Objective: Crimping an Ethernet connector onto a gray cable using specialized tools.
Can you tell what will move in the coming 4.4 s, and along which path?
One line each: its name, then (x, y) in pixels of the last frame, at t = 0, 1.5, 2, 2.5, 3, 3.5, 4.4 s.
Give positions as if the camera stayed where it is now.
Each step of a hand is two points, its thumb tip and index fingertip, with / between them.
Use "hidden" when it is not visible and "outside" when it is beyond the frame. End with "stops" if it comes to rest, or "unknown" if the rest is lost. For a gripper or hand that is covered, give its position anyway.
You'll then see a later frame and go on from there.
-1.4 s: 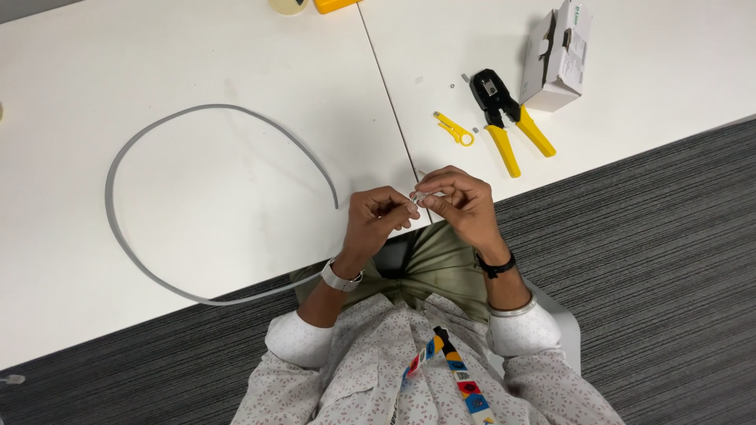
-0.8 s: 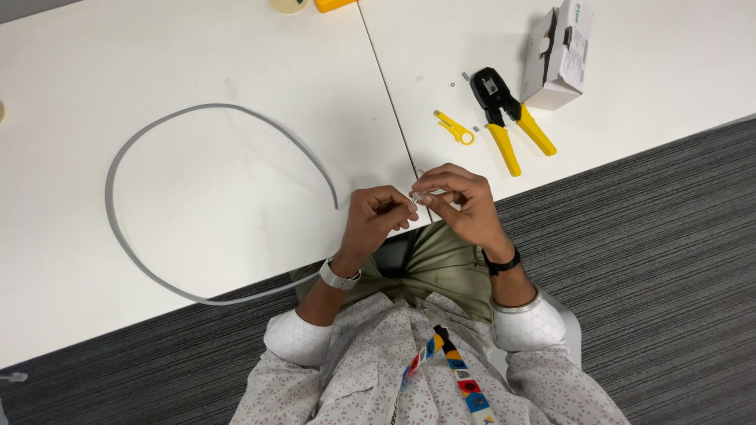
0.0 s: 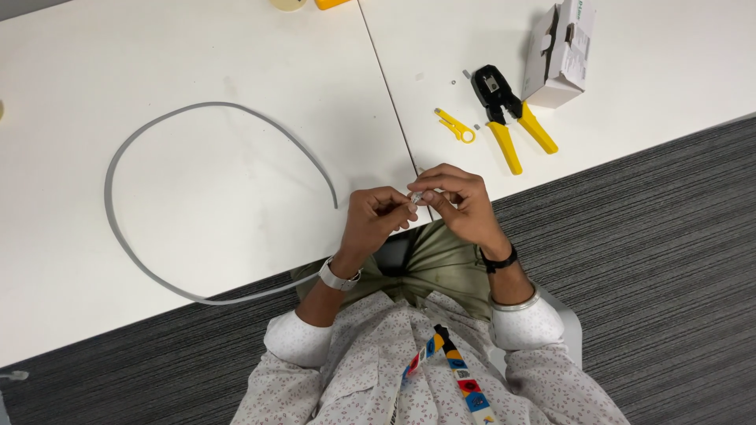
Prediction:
gray Ethernet cable: (108, 189) (107, 190) (107, 187) (104, 185) (107, 182) (107, 177) (106, 168)
left hand: (412, 205)/(413, 207) (407, 198)/(409, 203) (407, 193)/(391, 189) (394, 192)/(384, 199) (412, 197)/(399, 182) (411, 194)/(405, 196) (406, 196)/(405, 188)

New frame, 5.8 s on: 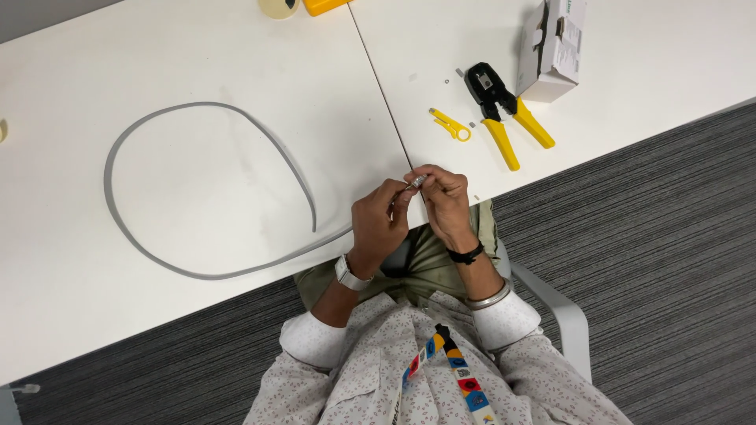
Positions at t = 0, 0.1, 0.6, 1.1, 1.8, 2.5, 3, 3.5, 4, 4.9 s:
gray Ethernet cable: (108, 172) (109, 172) (113, 174) (119, 181) (122, 179) (119, 177) (131, 170) (124, 174) stops
right hand: (428, 176)/(414, 171) (428, 174)/(414, 171) (425, 176)/(412, 173) (417, 177)/(403, 176) (420, 177)/(412, 170) (415, 185)/(410, 178) (422, 180)/(422, 166) (424, 176)/(419, 169) (418, 176)/(408, 172) (415, 180)/(410, 168)

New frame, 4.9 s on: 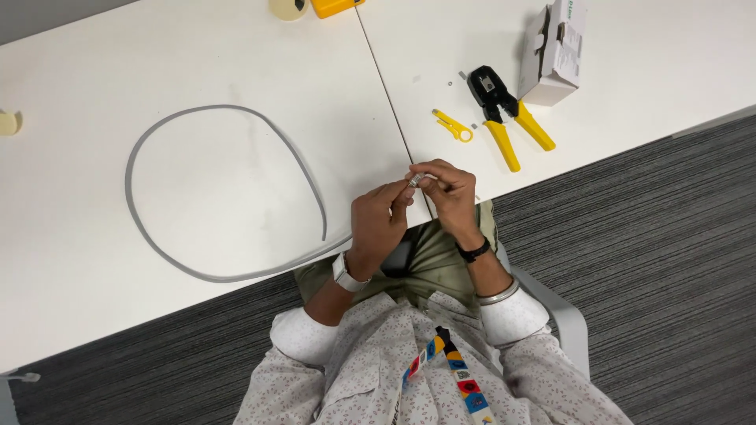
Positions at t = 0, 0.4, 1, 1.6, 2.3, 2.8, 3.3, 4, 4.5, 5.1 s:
left hand: (412, 186)/(412, 181) (410, 191)/(414, 181) (392, 195)/(405, 181) (402, 188)/(404, 182) (407, 184)/(401, 184) (406, 179)/(409, 166) (409, 190)/(415, 180) (402, 191)/(409, 188) (407, 198)/(412, 197) (401, 188)/(409, 192)
right hand: (418, 178)/(413, 167) (422, 177)/(418, 169) (413, 182)/(410, 176) (406, 176)/(406, 168) (409, 185)/(406, 189) (418, 182)/(417, 169) (423, 180)/(413, 173) (426, 179)/(411, 165) (420, 177)/(407, 176) (414, 175)/(401, 170)

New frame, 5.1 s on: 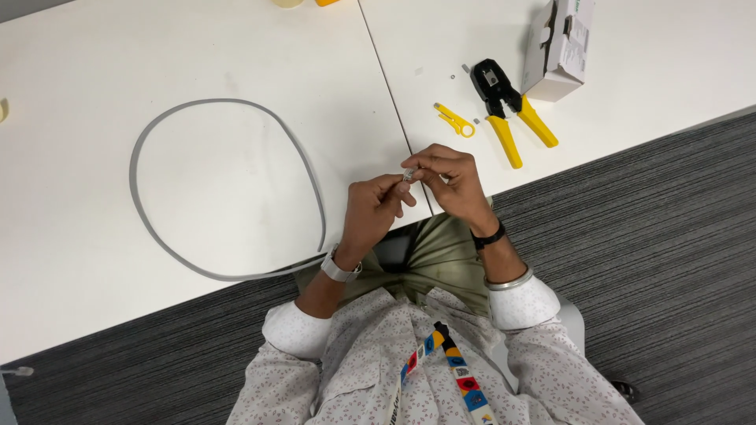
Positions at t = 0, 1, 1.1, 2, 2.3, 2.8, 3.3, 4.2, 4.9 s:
gray Ethernet cable: (134, 161) (139, 162) (139, 163) (134, 161) (136, 160) (130, 159) (129, 163) (124, 165) (116, 168)
clear Ethernet connector: (409, 175) (407, 178) (405, 178) (409, 169) (412, 169) (409, 164) (409, 164) (401, 164) (399, 160)
black crimping tool with yellow handles: (504, 106) (504, 106) (504, 106) (504, 106) (504, 106) (507, 105) (502, 112) (470, 130) (451, 182)
left hand: (405, 182)/(414, 186) (405, 184)/(412, 189) (402, 183)/(411, 188) (401, 175)/(407, 166) (408, 175)/(412, 166) (405, 169)/(410, 162) (405, 171)/(408, 163) (394, 166)/(407, 166) (394, 168)/(389, 150)
right hand: (418, 168)/(406, 163) (409, 174)/(401, 164) (408, 175)/(400, 165) (411, 169)/(404, 159) (415, 170)/(407, 159) (493, 141)/(529, 112) (484, 153)/(536, 124) (470, 157)/(489, 132) (454, 226)/(434, 190)

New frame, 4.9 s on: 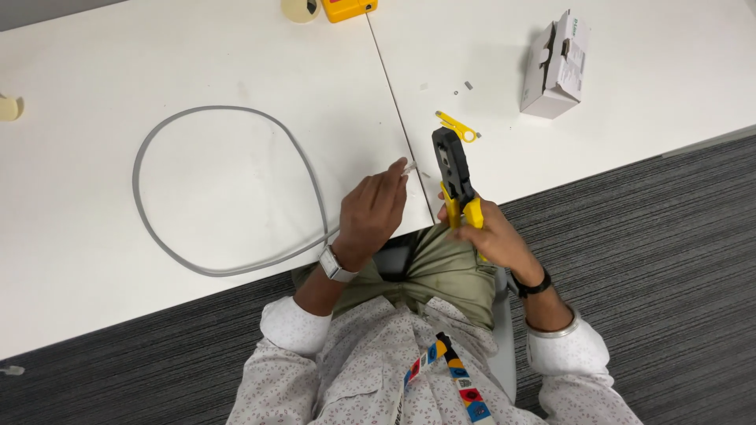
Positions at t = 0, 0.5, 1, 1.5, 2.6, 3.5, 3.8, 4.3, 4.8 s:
black crimping tool with yellow handles: (458, 191) (446, 198) (442, 199) (439, 201) (439, 201) (433, 190) stops
right hand: (459, 234)/(440, 198) (454, 239)/(436, 214) (449, 233)/(435, 218) (445, 243)/(436, 223) (454, 250)/(435, 229) (442, 228)/(438, 217) (441, 227)/(433, 215) (453, 223)/(427, 213) (452, 222)/(433, 211)

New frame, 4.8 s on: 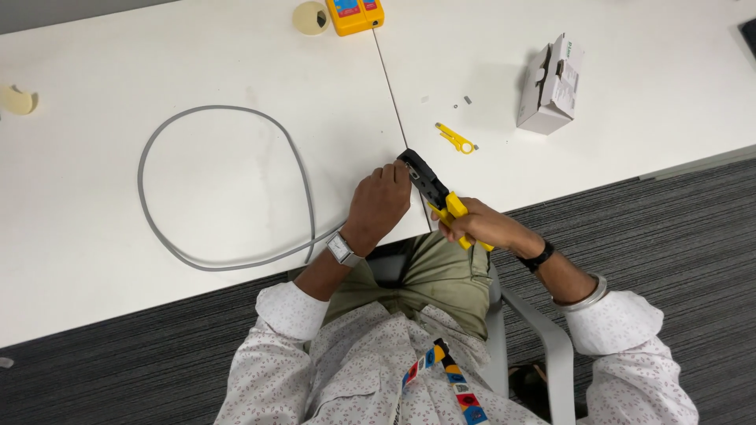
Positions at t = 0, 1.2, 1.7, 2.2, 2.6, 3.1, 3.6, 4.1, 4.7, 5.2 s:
black crimping tool with yellow handles: (438, 198) (440, 197) (439, 198) (438, 197) (437, 197) (435, 193) (436, 196) (437, 192) (443, 191) (451, 190)
left hand: (403, 179)/(396, 167) (401, 177)/(397, 164) (405, 177)/(398, 164) (402, 177)/(399, 165) (405, 174)/(399, 164) (408, 173)/(399, 165) (407, 176)/(399, 167) (407, 177)/(402, 172) (412, 176)/(405, 173) (418, 177)/(410, 172)
right hand: (453, 232)/(435, 221) (455, 230)/(434, 218) (453, 229)/(434, 217) (457, 239)/(436, 221) (453, 235)/(434, 223) (433, 214)/(437, 190) (439, 221)/(441, 209) (441, 217)/(442, 187) (448, 206)/(457, 202) (454, 205)/(461, 197)

